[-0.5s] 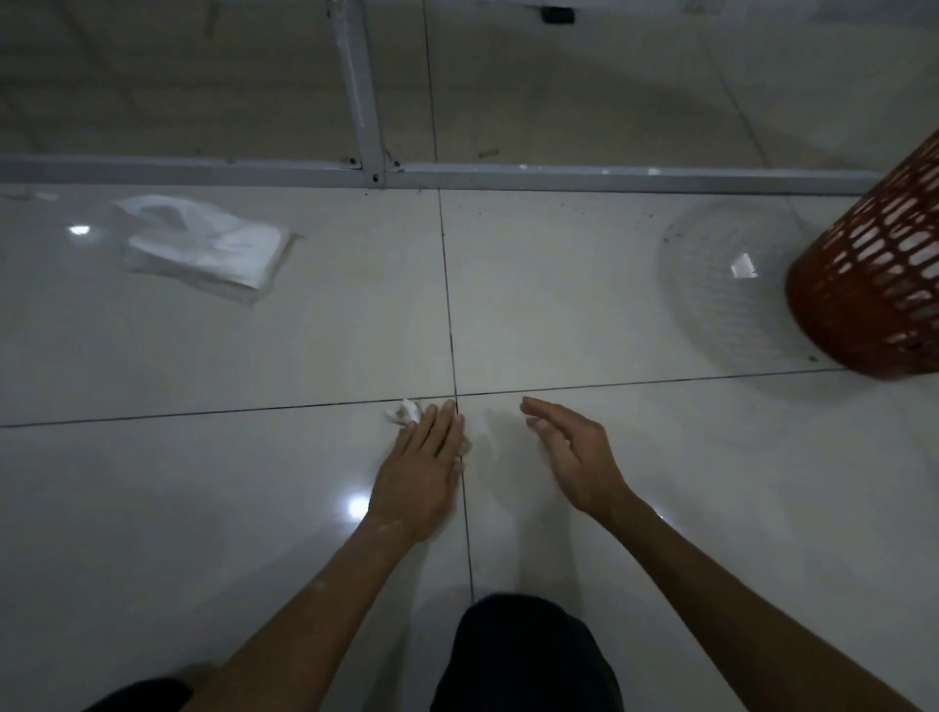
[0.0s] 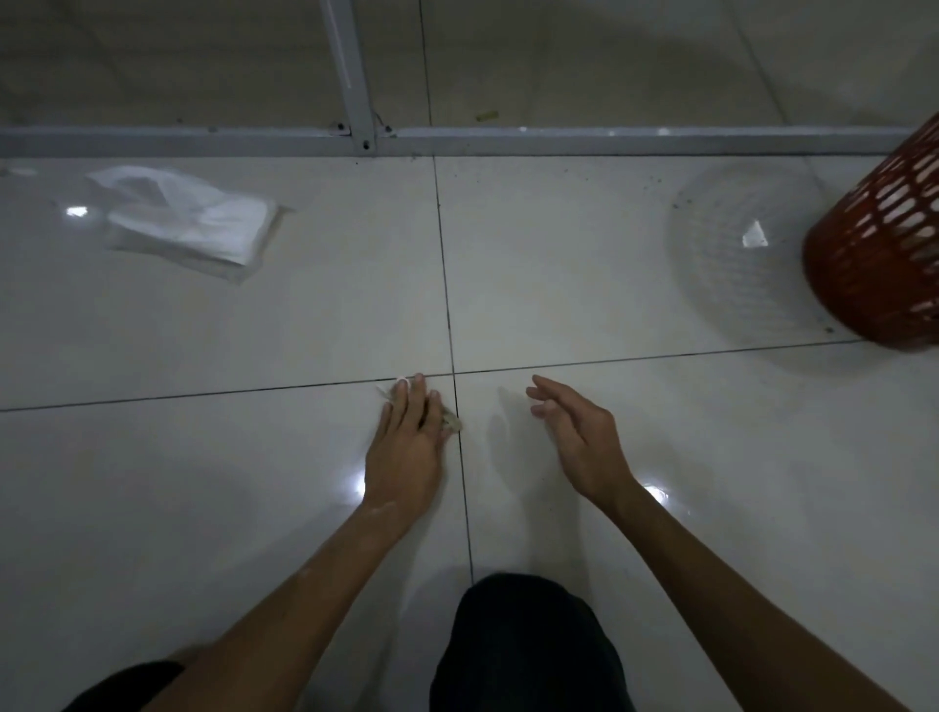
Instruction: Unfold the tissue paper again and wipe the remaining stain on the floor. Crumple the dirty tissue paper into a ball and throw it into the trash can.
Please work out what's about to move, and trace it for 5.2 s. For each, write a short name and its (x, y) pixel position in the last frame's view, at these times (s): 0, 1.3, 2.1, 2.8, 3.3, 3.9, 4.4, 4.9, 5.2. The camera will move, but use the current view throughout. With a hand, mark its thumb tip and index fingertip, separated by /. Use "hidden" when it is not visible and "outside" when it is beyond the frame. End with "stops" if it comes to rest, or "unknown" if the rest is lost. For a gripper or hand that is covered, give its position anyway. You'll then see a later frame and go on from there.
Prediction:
crumpled dirty tissue: (437, 413) (509, 496) (676, 385) (661, 435) outside hidden hidden outside hidden
left hand: (446, 433)/(432, 402) (519, 494)/(500, 487) (657, 381)/(665, 377) (658, 437)/(661, 429) outside unknown
right hand: (546, 404)/(533, 381) (666, 424)/(661, 398) (766, 421)/(761, 392) (656, 513)/(684, 425) outside unknown

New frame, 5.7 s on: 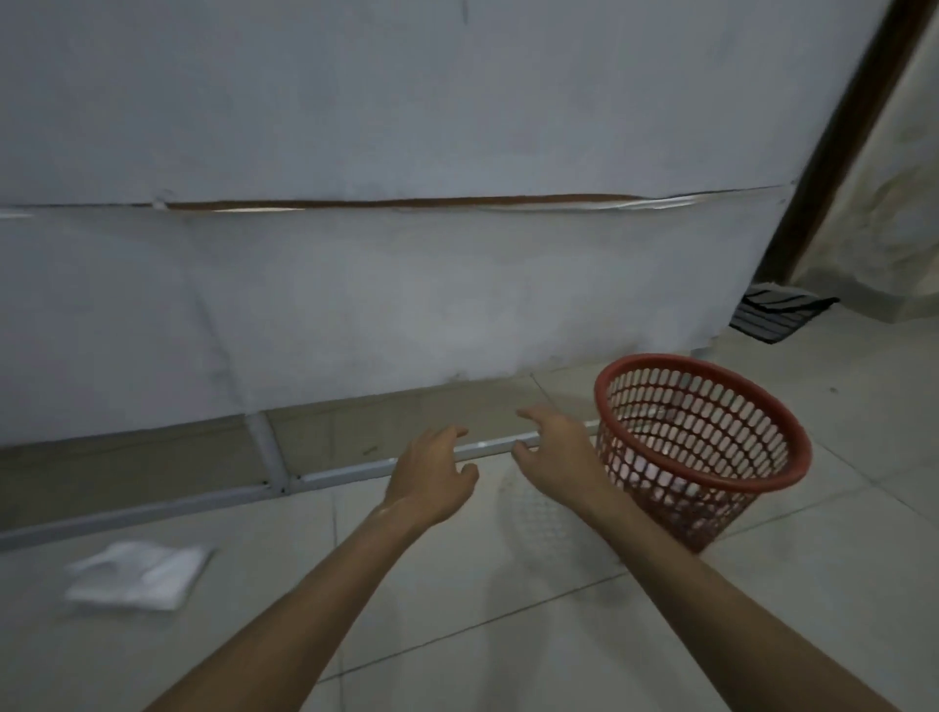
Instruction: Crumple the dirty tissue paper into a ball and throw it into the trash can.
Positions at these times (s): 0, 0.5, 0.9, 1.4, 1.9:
white tissue pack in clear plastic: (136, 578) (136, 578) (136, 578) (167, 568) (203, 540)
left hand: (474, 458)/(465, 422) (265, 548)/(259, 514) (124, 623)/(121, 602) (114, 601)/(103, 587) (160, 571)/(151, 555)
right hand: (514, 440)/(518, 406) (282, 539)/(288, 507) (179, 587)/(184, 564) (171, 583)/(182, 556) (222, 541)/(223, 522)

